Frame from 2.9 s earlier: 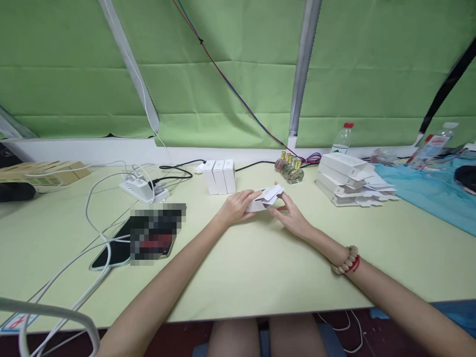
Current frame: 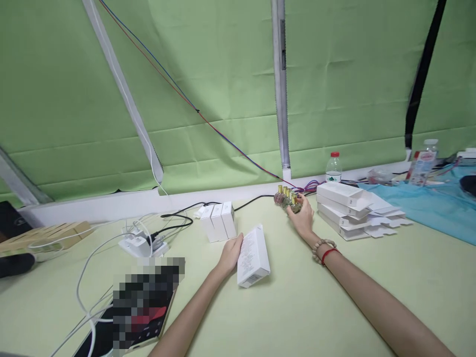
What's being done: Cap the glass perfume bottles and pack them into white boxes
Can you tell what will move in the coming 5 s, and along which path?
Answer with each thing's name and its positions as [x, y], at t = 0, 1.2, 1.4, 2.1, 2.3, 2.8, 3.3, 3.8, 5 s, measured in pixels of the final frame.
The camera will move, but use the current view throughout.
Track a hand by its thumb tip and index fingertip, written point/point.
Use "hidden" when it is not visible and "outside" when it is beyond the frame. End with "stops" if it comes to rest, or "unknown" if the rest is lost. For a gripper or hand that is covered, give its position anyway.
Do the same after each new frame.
white perfume box: [254, 258] [255, 258] [256, 257] [258, 257] [263, 259] [256, 233] [255, 232] [259, 236] [263, 237]
glass perfume bottle with gold cap: [296, 204] [276, 223] [279, 225] [280, 227] [281, 225] [283, 221] [284, 209] [254, 215] [258, 222]
left hand: [245, 233]/[239, 249] [246, 234]/[241, 250] [246, 234]/[241, 250] [245, 234]/[242, 249] [253, 242]/[250, 245] [245, 238]/[246, 232] [244, 236]/[245, 230] [252, 240]/[249, 230] [254, 241]/[252, 231]
right hand: [290, 206]/[298, 194] [283, 217]/[278, 211] [287, 210]/[282, 210] [272, 214]/[278, 215] [273, 212]/[275, 210] [279, 222]/[275, 209] [282, 211]/[276, 199] [256, 218]/[247, 198] [257, 220]/[248, 208]

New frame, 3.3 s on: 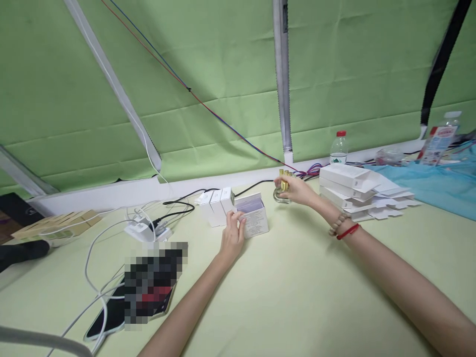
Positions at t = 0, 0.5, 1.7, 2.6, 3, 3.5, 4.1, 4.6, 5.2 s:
white perfume box: [254, 217] [257, 220] [261, 222] stops
glass perfume bottle with gold cap: [283, 193] [247, 199] [255, 206] stops
left hand: [242, 220]/[243, 215] [250, 225]/[247, 215] [252, 226]/[250, 216] [253, 225]/[251, 213] [253, 224]/[251, 212] [253, 225]/[252, 214] [251, 223]/[244, 207] [249, 221]/[243, 206] [249, 222]/[242, 204]
right hand: [281, 195]/[275, 183] [252, 203]/[241, 182] [254, 205]/[245, 193] [253, 206]/[246, 200] [254, 206]/[251, 204] [254, 207]/[259, 213] [264, 196]/[261, 197] [264, 200]/[260, 198] [265, 204]/[264, 205]

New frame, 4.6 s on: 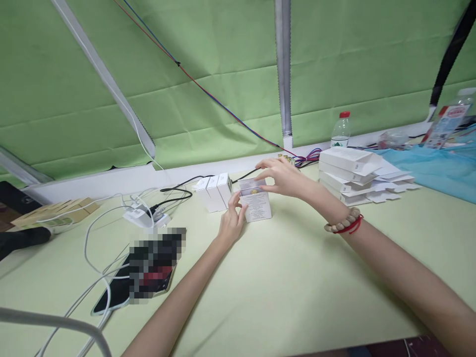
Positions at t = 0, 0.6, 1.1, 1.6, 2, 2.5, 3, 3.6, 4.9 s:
left hand: [245, 207]/[239, 192] [245, 207]/[238, 190] [245, 207]/[233, 188] [245, 206]/[239, 189] [245, 208]/[248, 194] stops
right hand: [260, 185]/[256, 183] [261, 189]/[260, 190] [261, 190]/[261, 191] [262, 189]/[260, 190] [262, 190]/[261, 190] [261, 190]/[257, 190] [260, 190]/[256, 190] [266, 189]/[250, 189] [254, 189]/[247, 187]

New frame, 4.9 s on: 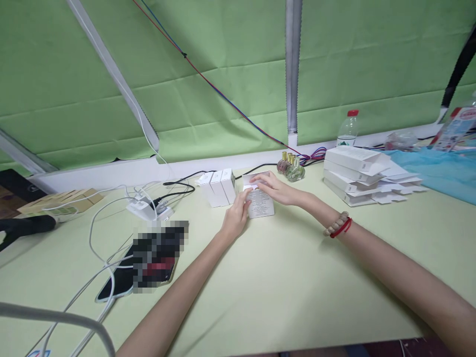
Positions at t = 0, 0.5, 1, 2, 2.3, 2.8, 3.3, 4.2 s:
right hand: [258, 184]/[251, 183] [256, 187]/[249, 187] [256, 187]/[251, 180] [262, 185]/[261, 179] [259, 188]/[257, 185] [265, 167]/[261, 167] [262, 187]/[260, 187] [259, 193]/[256, 189]

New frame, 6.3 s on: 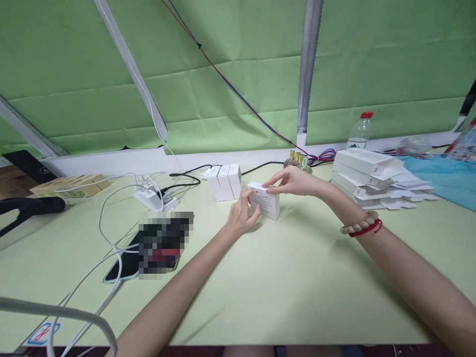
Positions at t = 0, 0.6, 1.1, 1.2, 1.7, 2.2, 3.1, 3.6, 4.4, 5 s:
white perfume box: [265, 201] [265, 200] [259, 189] [257, 188] [246, 182] [242, 182] stops
left hand: [258, 206]/[255, 192] [259, 205]/[250, 181] [253, 205]/[253, 198] [253, 205]/[253, 207] [246, 204]/[242, 204] [247, 205]/[242, 200] [253, 205]/[252, 210] stops
right hand: [269, 192]/[264, 190] [274, 207]/[262, 184] [261, 208]/[268, 207] [260, 206]/[268, 207] [247, 198]/[254, 199] [251, 197]/[248, 195] [256, 201]/[254, 193] [248, 189]/[243, 169] [263, 195]/[263, 175] [349, 136]/[355, 133]

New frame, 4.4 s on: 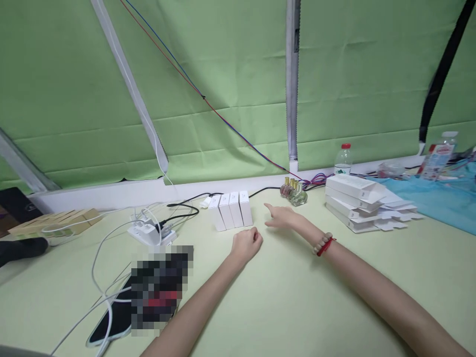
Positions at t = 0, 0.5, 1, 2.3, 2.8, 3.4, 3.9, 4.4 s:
flat white carton: hidden [400, 192] [400, 192] [400, 192] [400, 192] [398, 189] [395, 190] [411, 159]
right hand: [267, 222]/[265, 202] [337, 165]/[342, 161] [364, 161]/[360, 172] [388, 158]/[378, 166] unknown

